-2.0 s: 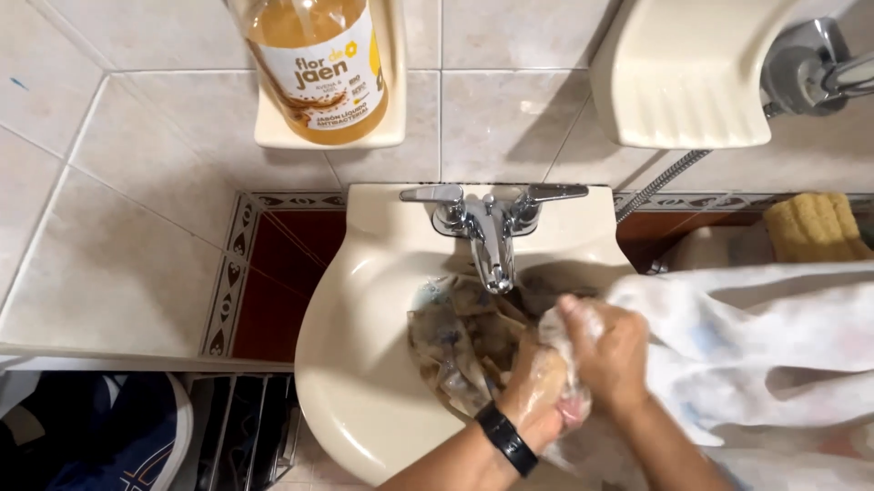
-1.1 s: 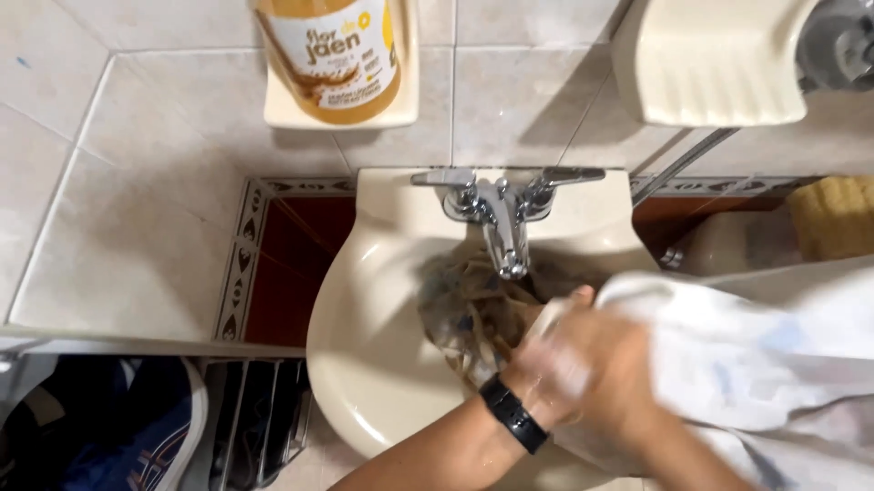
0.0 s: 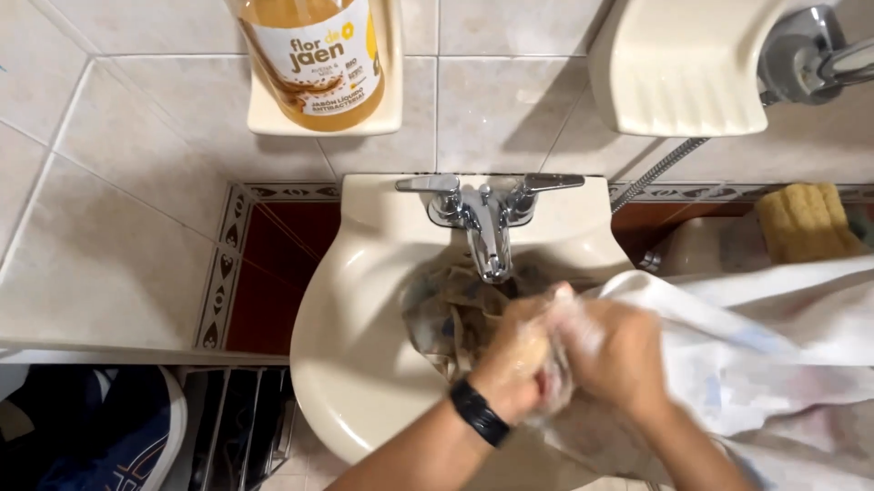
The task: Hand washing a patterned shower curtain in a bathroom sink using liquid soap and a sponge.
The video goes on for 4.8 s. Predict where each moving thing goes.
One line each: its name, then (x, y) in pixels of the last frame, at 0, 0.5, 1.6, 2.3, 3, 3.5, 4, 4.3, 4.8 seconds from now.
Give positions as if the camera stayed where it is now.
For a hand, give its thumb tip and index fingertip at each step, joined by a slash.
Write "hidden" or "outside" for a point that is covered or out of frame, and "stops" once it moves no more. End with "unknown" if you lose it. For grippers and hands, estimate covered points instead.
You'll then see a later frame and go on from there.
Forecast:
white patterned shower curtain: (690, 352) (613, 355) (615, 343) (637, 352) (615, 381) (622, 373) (625, 405) (607, 357) (640, 352)
left hand: (554, 288)/(567, 309) (551, 319)/(567, 323) (440, 336)/(428, 343) (496, 302)/(507, 307) (502, 322)/(511, 315) (513, 308)/(527, 296) (547, 350)/(554, 297) (497, 292)/(517, 301) (535, 302)/(552, 314)
right hand: (561, 322)/(568, 331) (627, 338)/(626, 324) (513, 344)/(498, 326) (545, 328)/(558, 315) (615, 290)/(604, 277) (537, 341)/(547, 336) (587, 329)/(571, 320) (636, 302)/(617, 288) (523, 328)/(527, 326)

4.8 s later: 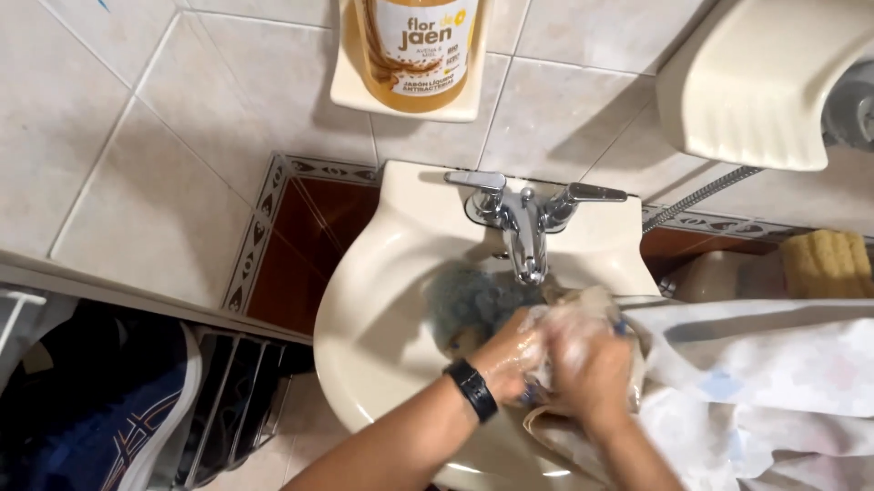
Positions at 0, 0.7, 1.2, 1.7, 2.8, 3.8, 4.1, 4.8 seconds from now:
white patterned shower curtain: (669, 371) (628, 394) (654, 371) (640, 370) (659, 335) (646, 368) (616, 377) (661, 377)
left hand: (568, 310)/(583, 323) (536, 400)/(541, 343) (537, 292)/(558, 303) (438, 292)/(435, 291) (506, 374)/(526, 353) (562, 333)/(559, 302) (526, 382)/(540, 369) (559, 307)/(565, 323)
right hand: (554, 333)/(556, 332) (626, 296)/(610, 307) (575, 331)/(574, 335) (526, 370)/(537, 339) (608, 376)/(597, 363) (538, 367)/(554, 286) (620, 341)/(614, 326) (580, 323)/(585, 309)

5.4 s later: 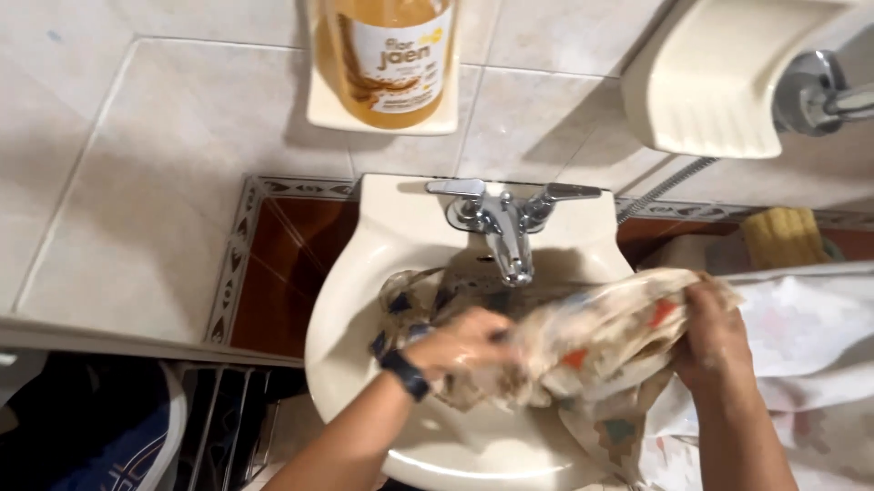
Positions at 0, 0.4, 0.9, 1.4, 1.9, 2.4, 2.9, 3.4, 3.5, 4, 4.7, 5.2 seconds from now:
white patterned shower curtain: (635, 341) (642, 350) (656, 345) (605, 352) (624, 349) (623, 352) (618, 338) (615, 330) (613, 329) (613, 333) (613, 330) (626, 347)
left hand: (527, 367)/(529, 349) (535, 304)/(556, 315) (535, 304)/(546, 322) (491, 316)/(503, 289) (509, 304)/(521, 321) (453, 298)/(456, 288) (462, 337)/(477, 321) (456, 323)/(455, 296) (478, 333)/(475, 289) (510, 313)/(523, 333) (433, 301)/(431, 283) (491, 365)/(493, 366)
right hand: (674, 286)/(660, 279) (516, 338)/(523, 334) (559, 319)/(569, 293) (608, 310)/(595, 313) (494, 348)/(492, 356) (510, 334)/(516, 319) (499, 336)/(493, 305) (501, 337)/(495, 310) (511, 334)/(500, 316) (507, 356)/(505, 356) (547, 376)/(554, 324) (584, 407)/(585, 380)

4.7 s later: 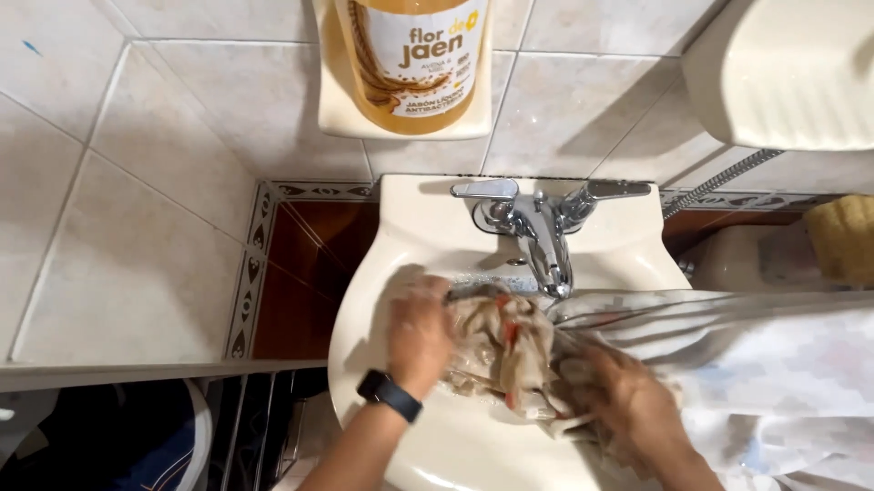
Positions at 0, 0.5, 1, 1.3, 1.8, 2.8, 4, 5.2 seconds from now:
white patterned shower curtain: (662, 348) (673, 360) (670, 379) (667, 379) (662, 375) (643, 364) (653, 377) (665, 374)
left hand: (460, 316)/(457, 298) (523, 381)/(525, 381) (561, 336)/(574, 341) (536, 334)/(548, 330) (538, 317)/(543, 325) (510, 379)/(523, 338) (563, 347)/(569, 364) (564, 340)/(568, 358)
right hand: (586, 395)/(592, 337) (625, 423)/(624, 392) (559, 343)/(553, 351) (536, 355)/(551, 369) (562, 358)/(573, 345) (683, 312)/(663, 292) (547, 360)/(554, 363) (567, 366)/(573, 353)

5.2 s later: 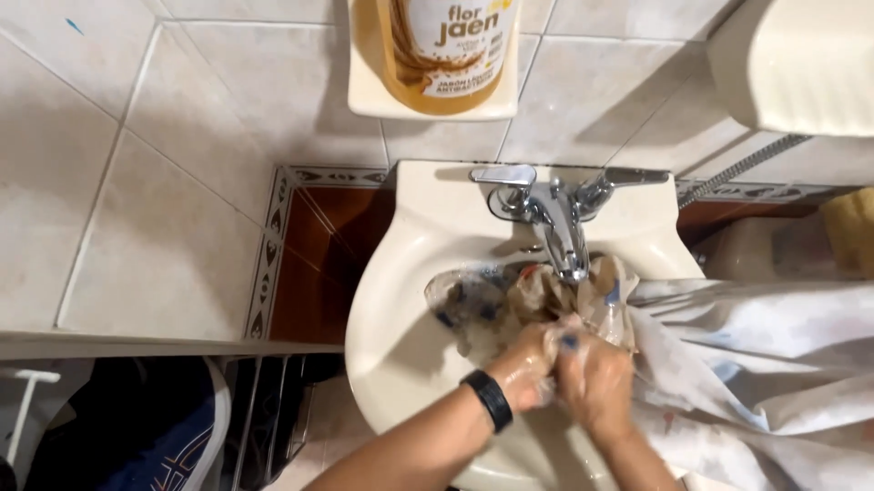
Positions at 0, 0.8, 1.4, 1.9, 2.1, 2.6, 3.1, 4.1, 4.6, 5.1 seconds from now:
white patterned shower curtain: (669, 357) (682, 337) (626, 335) (672, 352) (686, 355) (642, 348) (666, 354) (696, 347) (731, 369) (751, 362)
left hand: (570, 324)/(573, 341) (532, 358)/(517, 362) (536, 290)/(548, 300) (564, 310)/(575, 317) (554, 317)/(565, 317) (539, 377)/(525, 373) (551, 334)/(566, 333) (562, 300)/(563, 309) (593, 321)/(618, 331) (600, 320)/(604, 311)
right hand: (572, 349)/(579, 338) (567, 350)/(567, 302) (632, 312)/(621, 300) (546, 327)/(556, 328) (580, 310)/(594, 287) (633, 312)/(629, 301) (556, 334)/(567, 348) (743, 267)/(714, 268) (580, 334)/(575, 340) (640, 358)/(629, 352)

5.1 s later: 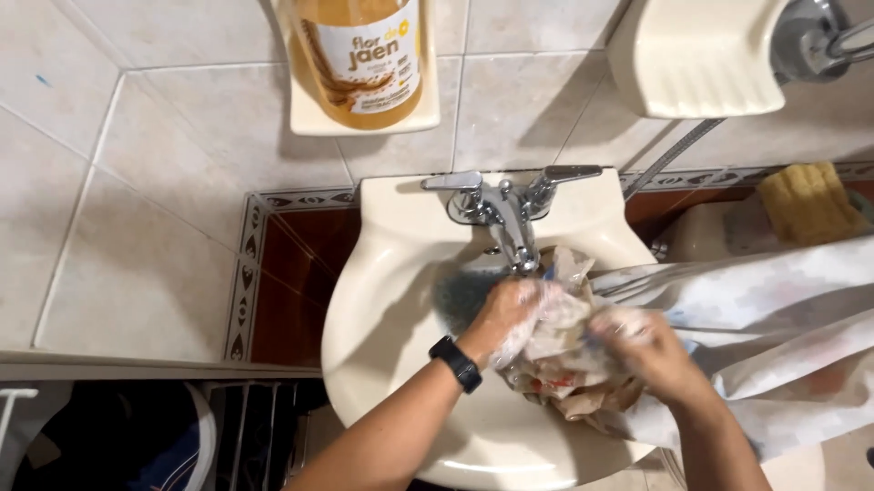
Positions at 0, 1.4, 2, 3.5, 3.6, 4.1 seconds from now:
white patterned shower curtain: (690, 327) (696, 327) (707, 318) (764, 290) (750, 295) (715, 335)
left hand: (553, 304)/(558, 297) (567, 287)/(579, 303) (580, 316)/(592, 327) (552, 261)/(545, 288) (549, 294)/(543, 305) (529, 350)/(530, 348)
right hand: (593, 336)/(586, 333) (581, 319)/(579, 320) (556, 340)/(558, 326) (758, 305)/(723, 325) (775, 309)/(738, 327) (566, 371)/(582, 366)

